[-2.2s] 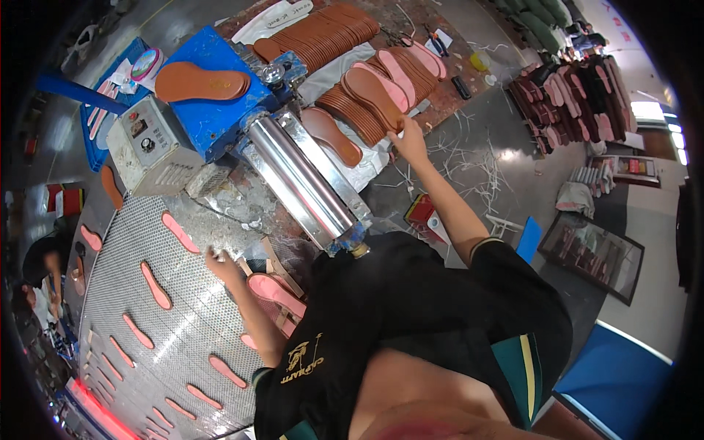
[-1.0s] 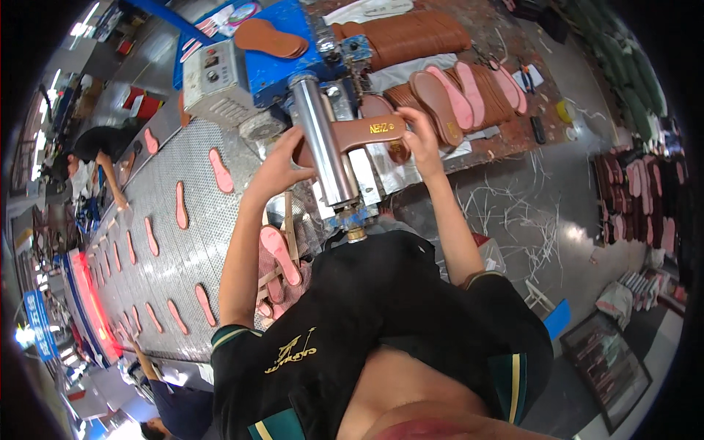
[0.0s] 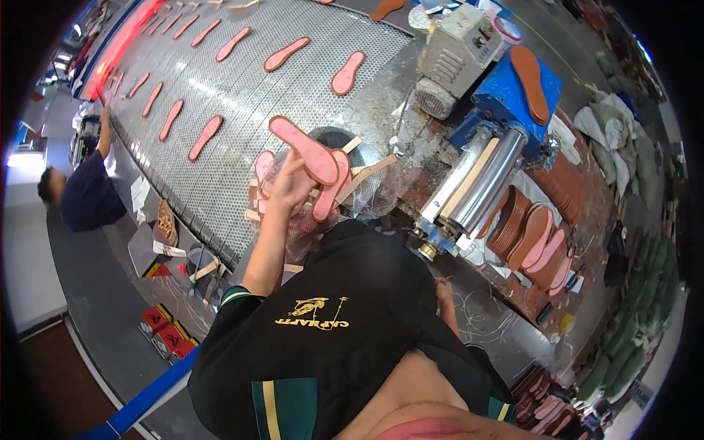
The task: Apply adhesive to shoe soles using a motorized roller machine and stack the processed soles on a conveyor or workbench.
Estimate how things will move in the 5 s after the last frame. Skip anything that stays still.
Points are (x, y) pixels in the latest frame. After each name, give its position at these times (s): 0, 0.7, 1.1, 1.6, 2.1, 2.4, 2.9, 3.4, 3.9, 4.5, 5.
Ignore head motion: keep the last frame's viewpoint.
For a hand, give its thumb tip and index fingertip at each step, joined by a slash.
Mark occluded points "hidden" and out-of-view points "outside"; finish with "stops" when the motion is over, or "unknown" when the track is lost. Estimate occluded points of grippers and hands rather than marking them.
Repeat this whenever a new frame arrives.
brown sole with pink underside: (305, 151) (232, 192) (237, 177) (222, 167) stops
brown sole with pink underside: (529, 84) (529, 84) (529, 84) (529, 84) (532, 78) (556, 119) (502, 215) (455, 165) (396, 106) (328, 96) (349, 96)
left hand: (305, 159)/(311, 142) (221, 186)/(229, 180) (228, 185)/(237, 186) (250, 153)/(253, 160) (375, 206)/(369, 210) (382, 222)/(385, 222) (398, 187)/(409, 172) (424, 163)/(454, 137) (366, 126)/(374, 110) (309, 100)/(312, 100) (339, 97)/(342, 93)
right hand: (437, 276)/(434, 277) (452, 279)/(448, 278) (460, 293)/(457, 293) (553, 184)/(558, 179) (536, 106)/(550, 100) (570, 153)/(576, 146) (530, 245)/(532, 238) (467, 250)/(459, 250) (421, 281)/(418, 284) (420, 300)/(418, 301) (416, 308)/(414, 308)

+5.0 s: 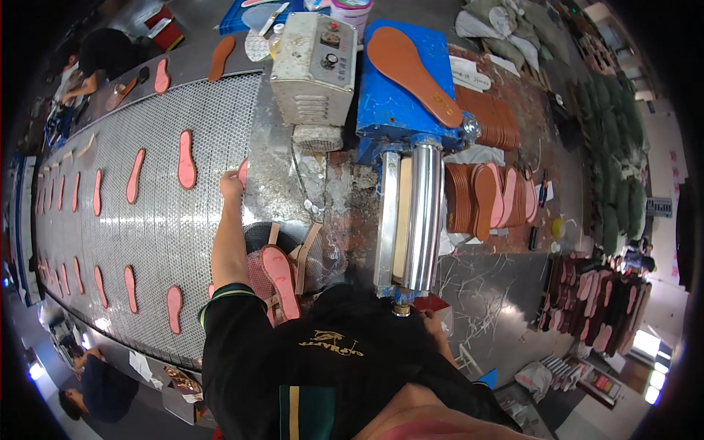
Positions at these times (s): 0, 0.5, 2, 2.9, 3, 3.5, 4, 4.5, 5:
brown sole with pink underside: (243, 172) (238, 178) (236, 187) stops
brown sole with pink underside: (484, 200) (484, 200) (460, 240) (292, 271) (270, 299) (199, 327) (220, 344) stops
brown sole with pink underside: (414, 77) (414, 77) (414, 77) (414, 77) (414, 77) (414, 77) (414, 77) (420, 73) (440, 153)
left hand: (235, 179)/(236, 172) (232, 187)/(229, 196) (375, 243)/(391, 199) (296, 264)/(291, 237) (261, 290)/(259, 272) (200, 328)/(201, 321) (240, 306)/(237, 302) (326, 285)/(326, 278) (331, 294)/(332, 290)
right hand: (420, 313)/(419, 312) (418, 306)/(416, 310) (466, 244)/(475, 213) (400, 271)/(400, 272) (401, 271)/(400, 271) (405, 266)/(406, 268) (459, 248)/(456, 251) (441, 114)/(454, 97) (498, 163)/(497, 157)

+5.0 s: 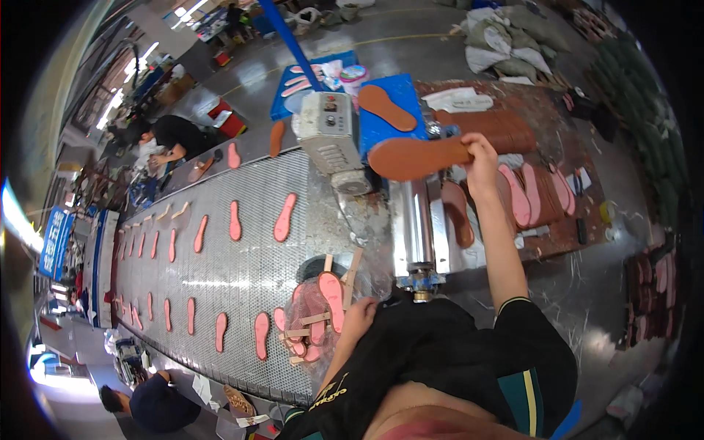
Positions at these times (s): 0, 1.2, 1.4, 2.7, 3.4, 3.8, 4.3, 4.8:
brown sole with pink underside: (418, 156) (364, 231) (345, 257) (339, 277) stops
brown sole with pink underside: (495, 204) (495, 204) (495, 204) (491, 209) (446, 229) (379, 233) (309, 277) (249, 345)
left hand: (373, 306)/(374, 303) (352, 262)/(348, 231) (340, 272)/(350, 267) (330, 288)/(331, 287) (394, 250)/(403, 212) (361, 253)/(362, 215) (312, 287)/(313, 270) (249, 352)/(252, 345)
right hand: (470, 147)/(465, 141) (462, 308)/(461, 311) (464, 324)/(464, 327) (509, 232)/(514, 232) (474, 231)/(473, 219) (459, 282)/(457, 290) (458, 308)/(460, 309) (457, 298)/(454, 295)

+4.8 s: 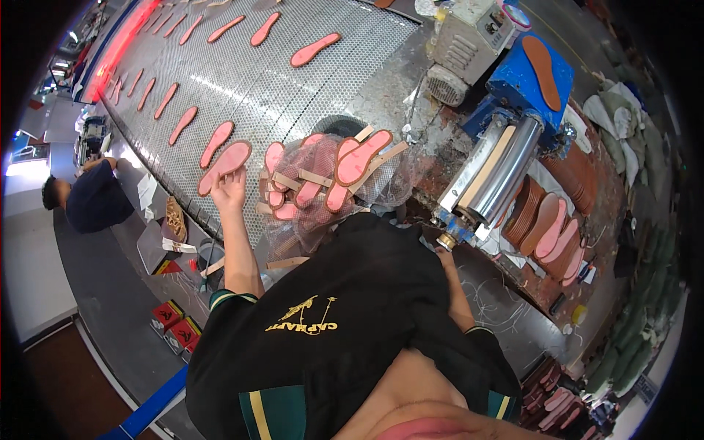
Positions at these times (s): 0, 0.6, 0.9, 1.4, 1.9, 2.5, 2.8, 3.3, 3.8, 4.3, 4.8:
brown sole with pink underside: (363, 157) (365, 154) (369, 153) (351, 107) (335, 78) (345, 81) (336, 79) (338, 60) stops
left hand: (218, 174)/(225, 167) (339, 172)/(331, 160) (355, 181)/(345, 162) (338, 131)/(328, 125) (332, 105)/(323, 95) (328, 108)/(324, 90) (316, 98)/(304, 96) (351, 106)/(352, 109) (395, 195)/(385, 198) (395, 196)/(389, 195) (402, 185)/(397, 183)
right hand: (434, 253)/(433, 248) (433, 263)/(433, 264) (433, 265)/(430, 268) (430, 270)/(429, 273) (427, 291)/(424, 293) (424, 283)/(421, 284) (422, 286)/(419, 290) (423, 285)/(421, 289) (428, 266)/(426, 269) (508, 268)/(502, 269) (559, 112)/(571, 103)

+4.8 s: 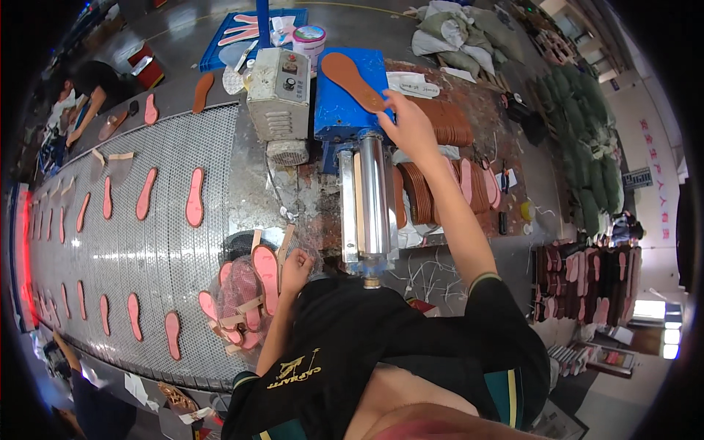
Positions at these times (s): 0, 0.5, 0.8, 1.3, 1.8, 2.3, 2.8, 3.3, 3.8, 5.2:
brown sole with pink underside: (352, 81) (359, 92) (439, 178) (389, 200) (314, 201) (210, 219) (215, 196) (225, 170) (243, 165) (243, 165)
left hand: (311, 258)/(307, 260) (290, 272)/(291, 270) (294, 255)/(300, 245) (339, 222)/(342, 177) (282, 227)/(279, 190) (199, 228)/(215, 226) (208, 214)/(208, 217) (219, 196)/(216, 194) (218, 213)/(215, 207) (395, 286)/(394, 290)
right hand: (384, 114)/(390, 95) (405, 95)/(403, 86) (481, 160)/(475, 155) (417, 215)/(411, 206) (415, 285)/(418, 289) (424, 274)/(421, 276) (411, 293)/(408, 296) (409, 284)/(407, 288) (413, 228)/(413, 230) (444, 129)/(453, 116)

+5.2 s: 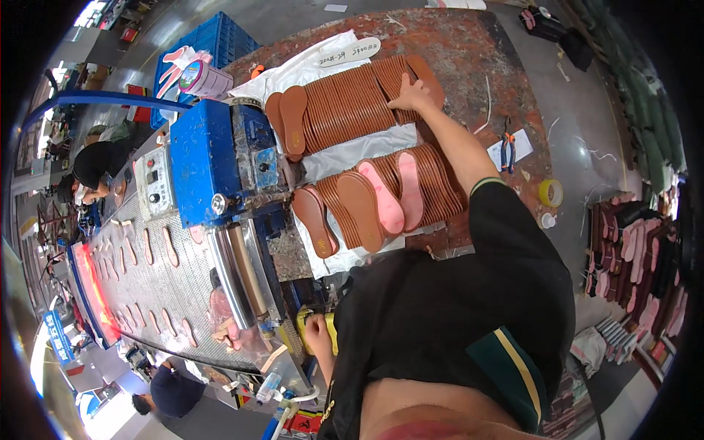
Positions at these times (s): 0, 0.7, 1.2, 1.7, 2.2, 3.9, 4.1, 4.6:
stack of brown soles: (398, 84) (354, 299) (336, 350) (317, 302) (305, 301) (177, 177) stops
left hand: (322, 318)/(324, 320) (306, 272)/(310, 247) (322, 361)/(320, 317) (316, 321)/(294, 283) (306, 292)/(256, 266) (153, 181)/(153, 173) (151, 184)/(146, 173) (154, 204)/(146, 192)
right hand: (393, 104)/(410, 76) (413, 292)/(370, 248) (362, 339)/(345, 292) (348, 303)/(320, 262) (322, 300)/(291, 245) (343, 266)/(331, 247) (332, 240)/(322, 223) (364, 112)/(381, 94)

